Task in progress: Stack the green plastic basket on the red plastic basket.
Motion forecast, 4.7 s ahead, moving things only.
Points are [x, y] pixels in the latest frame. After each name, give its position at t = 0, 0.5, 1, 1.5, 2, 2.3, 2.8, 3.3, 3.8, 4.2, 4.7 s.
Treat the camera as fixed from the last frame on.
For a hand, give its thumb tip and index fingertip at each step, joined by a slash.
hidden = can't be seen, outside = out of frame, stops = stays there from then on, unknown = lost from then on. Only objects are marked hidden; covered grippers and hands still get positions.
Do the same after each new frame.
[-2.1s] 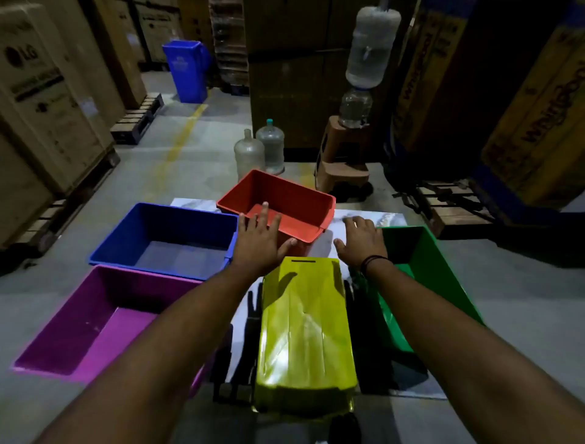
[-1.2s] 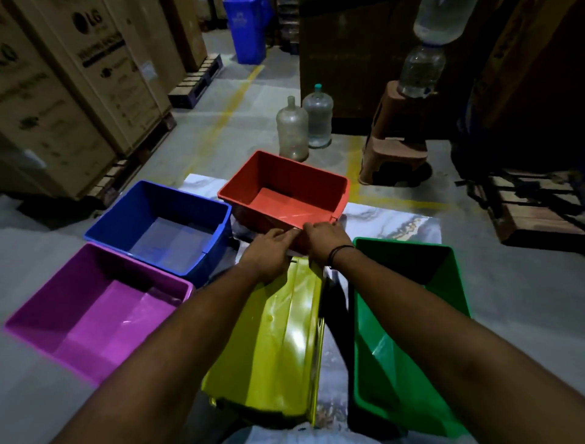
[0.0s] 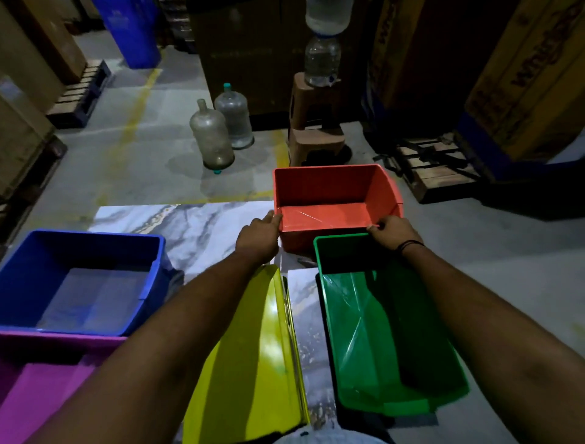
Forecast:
red plastic basket: [335, 203] [338, 239] stops
green plastic basket: [384, 319] [382, 322] [375, 323] [371, 306] [338, 250] [321, 214] [320, 166] [333, 185] [355, 164] [360, 159] [352, 174]
left hand: [271, 236]/[278, 212] [284, 241]/[282, 220] [314, 265]/[303, 250] [293, 230]/[292, 230] [244, 187]/[244, 189] [229, 188]/[238, 185] [238, 170]/[245, 161] [264, 133]/[251, 140] [290, 163]/[272, 169] [289, 206]/[271, 188] [269, 193]/[269, 172]
right hand: [367, 227]/[377, 235] [366, 232]/[370, 229] [367, 258]/[369, 247] [388, 241]/[400, 227] [388, 193]/[383, 189] [402, 168]/[400, 168] [338, 199]/[391, 154] [377, 158]/[411, 149] [385, 171]/[409, 160] [406, 197]/[426, 182] [404, 179]/[420, 163]

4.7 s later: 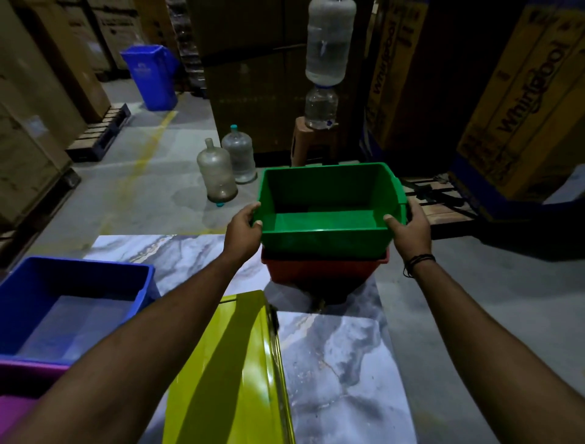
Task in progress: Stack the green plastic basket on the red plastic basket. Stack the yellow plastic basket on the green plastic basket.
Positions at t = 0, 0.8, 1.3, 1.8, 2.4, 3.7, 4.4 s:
green plastic basket: [329, 211] [326, 228] [324, 231] [318, 250] stops
yellow plastic basket: [233, 371] [233, 371] [233, 371] [233, 371] [252, 367] [260, 291] [283, 334]
left hand: [256, 226]/[257, 206] [280, 256]/[269, 236] [276, 258]/[263, 242] [260, 257]/[251, 250] [204, 316]/[199, 301] [116, 308]/[144, 309] [169, 352]/[174, 355]
right hand: [384, 216]/[400, 201] [356, 255]/[381, 236] [352, 255]/[391, 233] [338, 273]/[357, 251] [247, 335]/[268, 305] [254, 359]/[265, 338] [199, 416]/[198, 398]

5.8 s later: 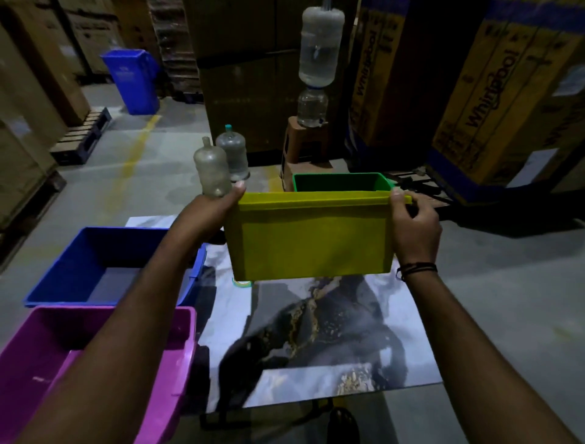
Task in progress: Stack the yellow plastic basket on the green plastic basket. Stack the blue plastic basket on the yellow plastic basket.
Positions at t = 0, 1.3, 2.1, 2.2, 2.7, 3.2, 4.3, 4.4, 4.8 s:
yellow plastic basket: [313, 234] [367, 176] [360, 189] [360, 189] [349, 201] stops
blue plastic basket: [114, 268] [114, 268] [114, 268] [114, 268] [114, 268] [114, 268] [144, 261] [160, 258] [202, 249]
left hand: [243, 181]/[238, 205] [339, 194]/[312, 185] [323, 216]/[295, 208] [321, 216]/[295, 208] [310, 218]/[288, 213] [270, 233]/[264, 236] [134, 277]/[135, 277] [131, 280]/[130, 280] [151, 270]/[143, 266]
right hand: [398, 189]/[400, 192] [392, 193]/[408, 192] [401, 223]/[408, 202] [402, 224]/[408, 201] [396, 234]/[410, 206] [321, 256]/[319, 229] [208, 288]/[201, 286] [224, 280]/[220, 277] [249, 262]/[250, 254]

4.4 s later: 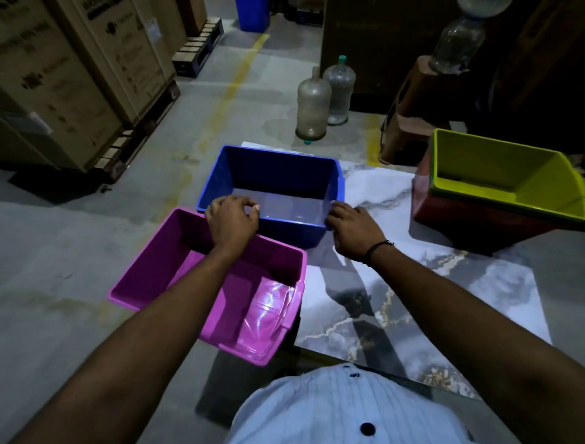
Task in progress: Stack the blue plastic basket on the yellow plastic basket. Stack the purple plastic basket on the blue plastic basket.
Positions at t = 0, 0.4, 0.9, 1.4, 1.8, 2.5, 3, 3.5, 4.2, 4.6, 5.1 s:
blue plastic basket: [274, 192] [314, 194] [321, 186] [384, 141] [479, 115] [527, 159] [505, 172] stops
purple plastic basket: [218, 284] [218, 284] [218, 284] [218, 284] [218, 284] [218, 284] [218, 284] [218, 284] [218, 284] [218, 284] [247, 270]
left hand: [255, 208]/[252, 207] [273, 204]/[264, 198] [264, 161]/[263, 158] [322, 117]/[320, 118] [447, 96]/[427, 82] [488, 156]/[469, 133] [458, 180]/[438, 159] [455, 184]/[437, 160] [407, 202]/[385, 175] [321, 214]/[298, 199] [285, 221]/[268, 205]
right hand: [339, 235]/[333, 230] [365, 223]/[368, 215] [381, 166]/[385, 160] [486, 109]/[489, 102] [566, 143]/[572, 138] outside [567, 209]/[576, 217] [551, 220]/[571, 212] [423, 216]/[437, 183] [324, 235]/[325, 211] [327, 227]/[331, 229]

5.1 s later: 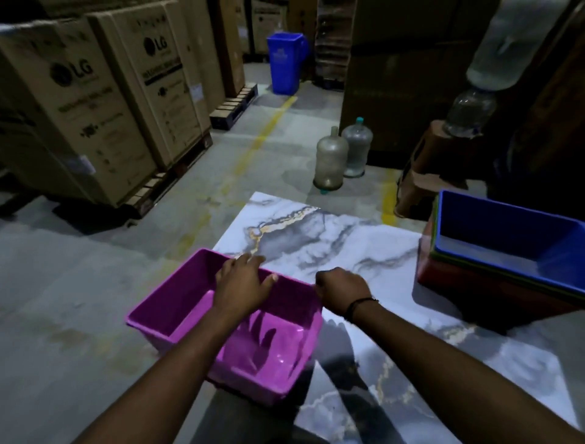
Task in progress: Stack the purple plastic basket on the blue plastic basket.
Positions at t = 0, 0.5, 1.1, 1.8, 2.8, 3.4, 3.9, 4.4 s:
purple plastic basket: [236, 322] [304, 310] [335, 278] [412, 245] outside [556, 234] [543, 237] [540, 238]
left hand: [275, 276]/[262, 257] [274, 284]/[259, 267] [256, 246]/[270, 230] [313, 198]/[318, 197] [537, 228]/[510, 200] [487, 250]/[465, 226] [475, 254]/[457, 224] [473, 255]/[457, 226]
right hand: [320, 285]/[324, 287] [359, 292]/[376, 295] [425, 267]/[421, 269] [515, 246]/[523, 231] outside [581, 281]/outside outside outside

